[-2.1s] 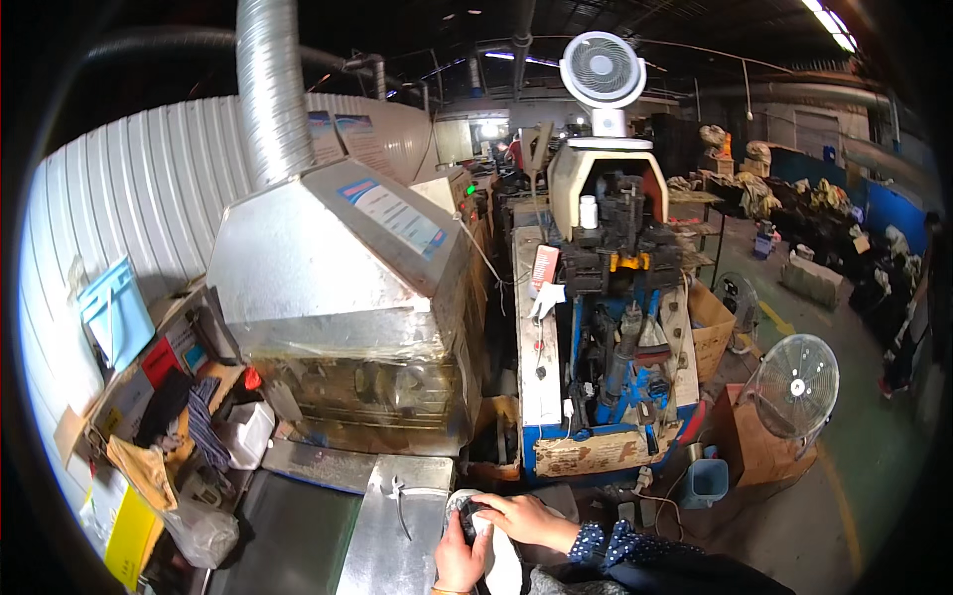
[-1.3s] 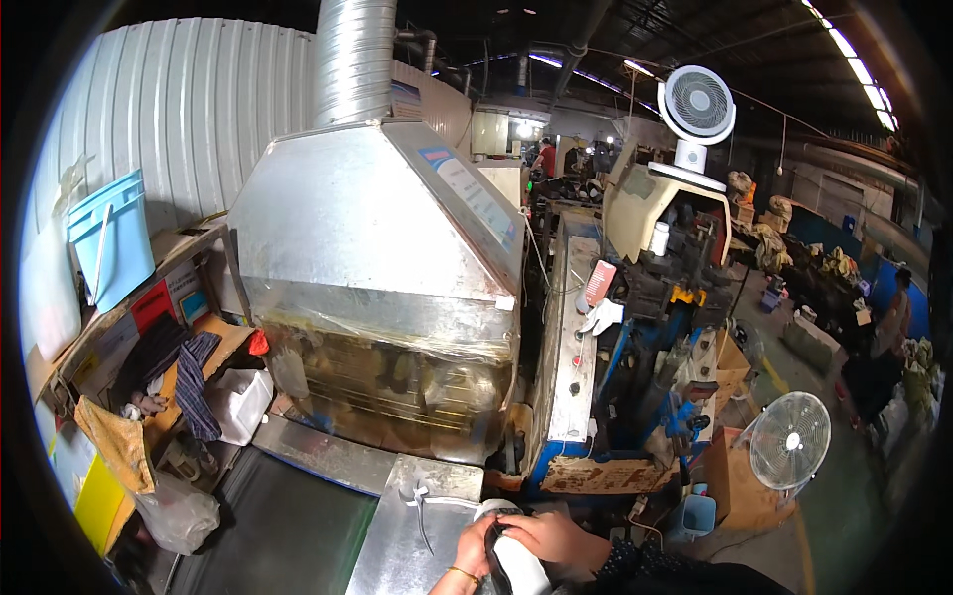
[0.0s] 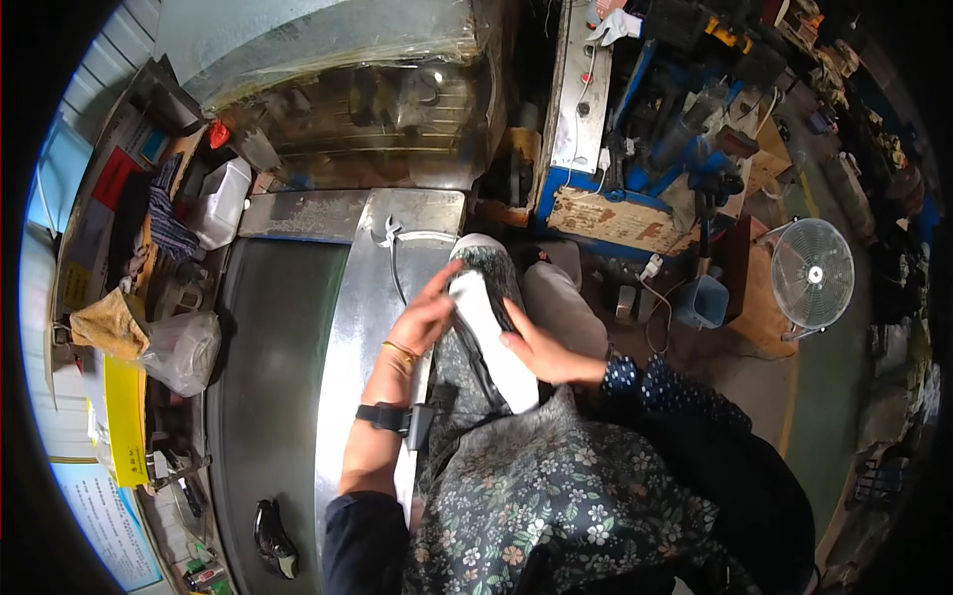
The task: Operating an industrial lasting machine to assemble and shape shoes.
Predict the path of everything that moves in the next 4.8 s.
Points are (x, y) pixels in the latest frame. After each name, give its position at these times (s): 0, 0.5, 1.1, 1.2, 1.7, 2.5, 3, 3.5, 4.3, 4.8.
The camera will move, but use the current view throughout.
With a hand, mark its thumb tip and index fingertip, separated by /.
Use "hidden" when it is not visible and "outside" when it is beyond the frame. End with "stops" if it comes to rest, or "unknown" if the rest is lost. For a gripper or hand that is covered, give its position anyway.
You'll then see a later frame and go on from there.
black shoe on a last with white insole: (490, 341) (485, 337) (463, 340) (466, 339) (474, 347) (687, 145) (750, 84) (767, 90) (760, 90) (756, 91)
black shoe on a last with white insole: (274, 538) (274, 538) (274, 538) (274, 538) (274, 538) hidden hidden hidden (255, 524) hidden
left hand: (448, 298)/(464, 272) (450, 341)/(448, 318) (443, 315)/(432, 307) (434, 320)/(438, 303) (438, 259)/(445, 272) (488, 360)/(486, 334) (486, 353)/(480, 333) (481, 345)/(482, 325) (291, 506)/(276, 512) (257, 436)/(256, 448)
right hand: (506, 338)/(507, 308) (494, 325)/(495, 286) (477, 330)/(489, 285) (487, 328)/(496, 282) (451, 248)/(461, 249) (689, 208)/(691, 156) (737, 121)/(737, 94) (720, 122)/(735, 90) (695, 103)/(686, 83) (630, 321)/(631, 312)

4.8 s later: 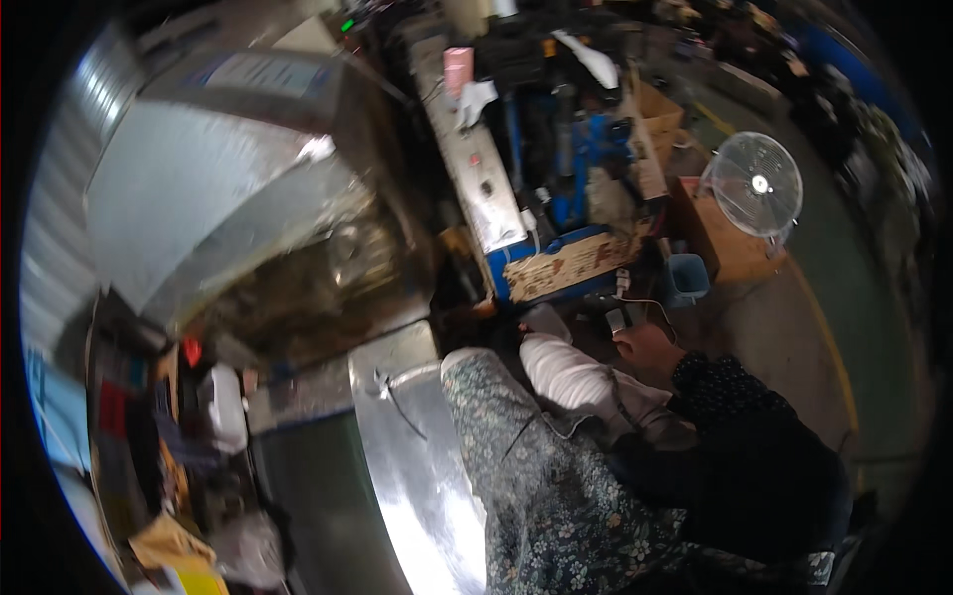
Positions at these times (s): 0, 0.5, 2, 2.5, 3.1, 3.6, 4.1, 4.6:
black shoe on a last with white insole: hidden hidden (535, 455) (522, 447) (529, 439) (498, 452) (506, 436) (509, 436)
left hand: outside (353, 527)/(345, 530) (474, 425)/(435, 394) (483, 418)/(454, 407) (490, 409)/(464, 394) (467, 438)/(463, 445) (430, 382)/(445, 389) (535, 456)/(497, 440)
right hand: (624, 348)/(621, 339) (519, 356)/(508, 352) (458, 419)/(440, 411) (511, 381)/(501, 404) (515, 420)/(513, 399) (500, 436)/(497, 398) (442, 369)/(455, 378) (447, 345)/(441, 376)

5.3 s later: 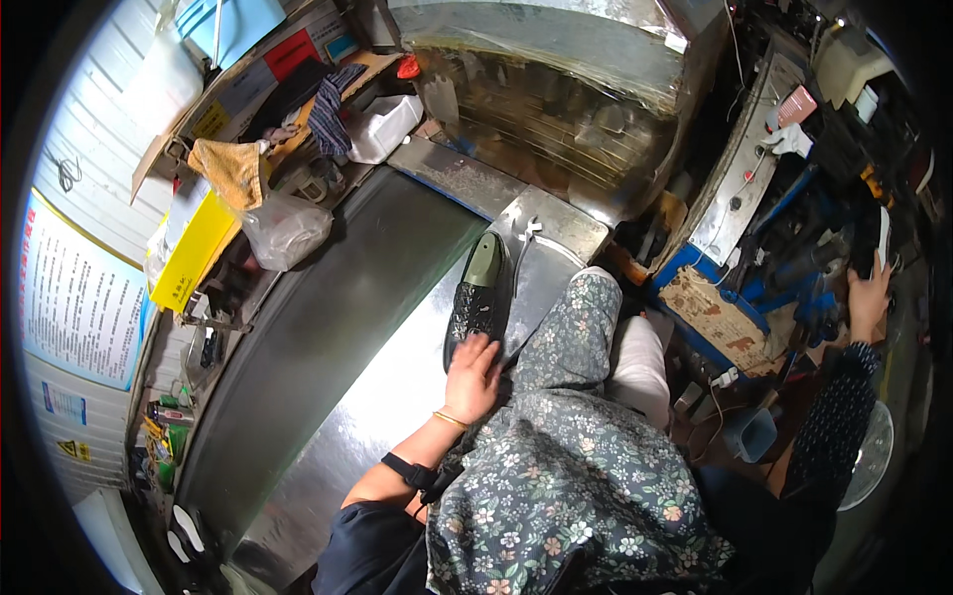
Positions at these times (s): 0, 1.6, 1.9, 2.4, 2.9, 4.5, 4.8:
black shoe on a last with white insole: (873, 242) (596, 166) (578, 166) (578, 166) (578, 166) (597, 179) (583, 167)
black shoe on a last with white insole: (478, 302) (476, 296) (486, 310) (828, 232) (871, 239) (883, 230) (875, 201)
left hand: (501, 370)/(497, 343) (481, 317)/(454, 287) (492, 293)/(467, 276) (555, 370)/(560, 343) (540, 367)/(542, 350) (580, 190)/(590, 155) (571, 178)/(568, 148)
right hand: (857, 272)/(879, 249) (574, 223)/(580, 200) (517, 338)/(525, 305) (829, 291)/(853, 249) (857, 265)/(868, 232) (867, 244)/(883, 224) (859, 214)/(874, 193)

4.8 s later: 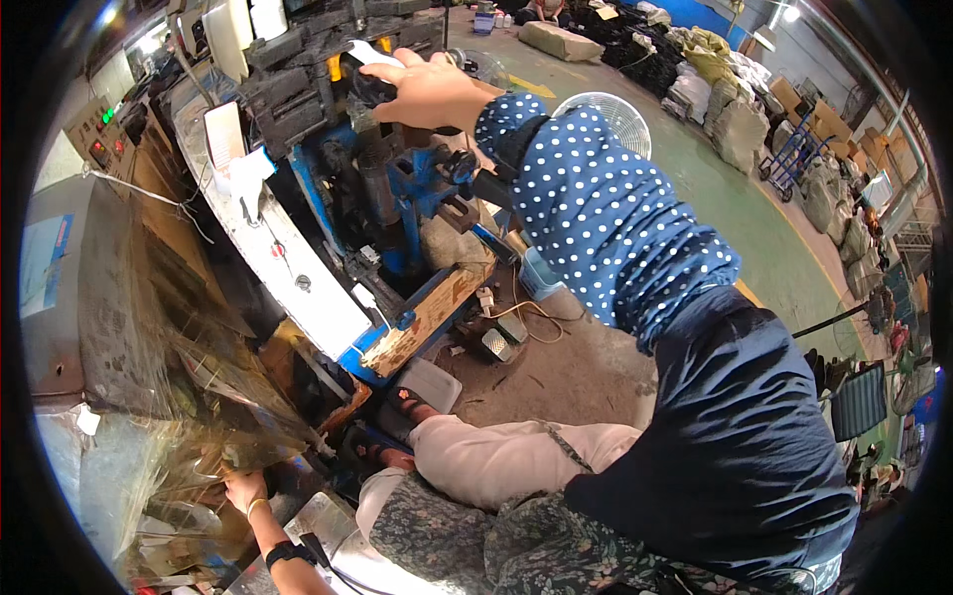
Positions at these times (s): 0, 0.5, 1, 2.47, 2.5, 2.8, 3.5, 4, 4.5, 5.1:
black shoe on a last with white insole: (243, 457) (254, 479) (254, 479) (254, 479) (254, 479) (254, 479) (254, 479) (254, 479) hidden hidden
black shoe on a last with white insole: (378, 74) (392, 76) hidden (439, 252) (437, 290) (442, 590) (206, 507) (224, 483) hidden hidden
left hand: (253, 469)/(220, 460) (426, 549)/(402, 541) (663, 521)/(656, 492) (502, 526)/(479, 508) (482, 528)/(453, 506) outside/(378, 585) (236, 521)/(202, 519) (225, 474)/(219, 484) (228, 491)/(195, 472) outside
right hand: (380, 112)/(368, 69) (372, 100)/(366, 59) (369, 97)/(360, 64) (496, 321)/(487, 261) (502, 365)/(494, 308) (512, 538)/(498, 561) (493, 499)/(474, 495) (501, 500)/(485, 495) (500, 494)/(485, 493) (489, 484)/(479, 486)

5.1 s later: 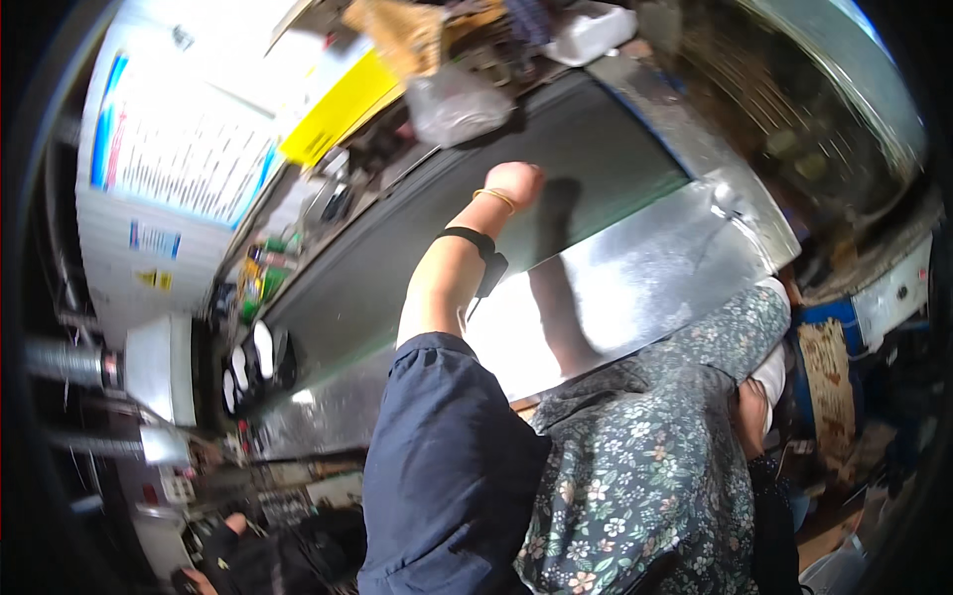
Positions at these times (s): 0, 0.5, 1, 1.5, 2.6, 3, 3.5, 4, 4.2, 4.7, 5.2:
black shoe on a last with white insole: hidden hidden hidden hidden (349, 322) (373, 310) (472, 257) (762, 390) (755, 410) (731, 381) (723, 380)
left hand: (538, 182)/(535, 180) (391, 279)/(395, 282) (490, 220)/(489, 215) (502, 212)/(501, 205) (379, 296)/(351, 293) (379, 305)/(351, 326) (466, 261)/(485, 267) (778, 286)/(786, 301) (805, 322)/(804, 343) (759, 331)/(769, 300) (755, 339)/(761, 310)
right hand: (737, 397)/(739, 388) (742, 378)/(738, 373) (563, 493)/(526, 406) outside/(460, 548) (741, 385)/(736, 382) (741, 383)/(737, 384) (757, 310)/(751, 303) (808, 352)/(819, 331) (794, 370)/(805, 350) (758, 380)/(752, 366) (746, 366)/(753, 367)

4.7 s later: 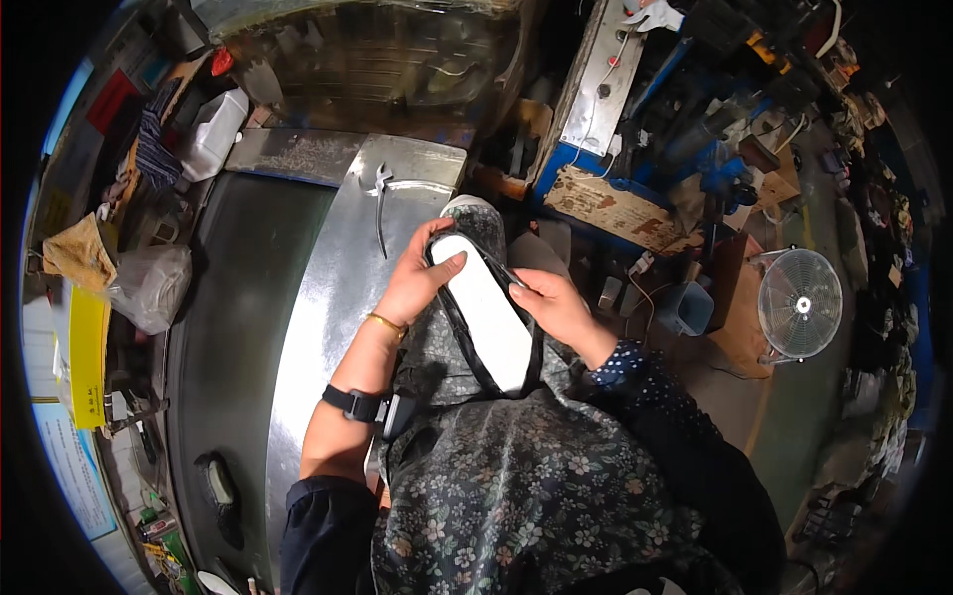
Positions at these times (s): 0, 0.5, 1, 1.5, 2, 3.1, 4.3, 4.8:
black shoe on a last with white insole: (485, 312) (483, 316) (459, 298) (440, 306) (439, 309) (488, 269) (787, 120) (787, 115)
left hand: (465, 256)/(455, 224) (476, 262)/(464, 235) (451, 266)/(426, 254) (395, 266)/(403, 266) (393, 266)/(397, 257) (408, 223)/(421, 222) (449, 302)/(445, 276) (448, 304)/(446, 279)
right hand: (510, 287)/(496, 282) (491, 287)/(502, 281) (479, 290)/(485, 264) (458, 299)/(468, 269) (454, 310)/(472, 261) (535, 263)/(502, 240) (783, 135)/(792, 116) (774, 118)/(782, 100)

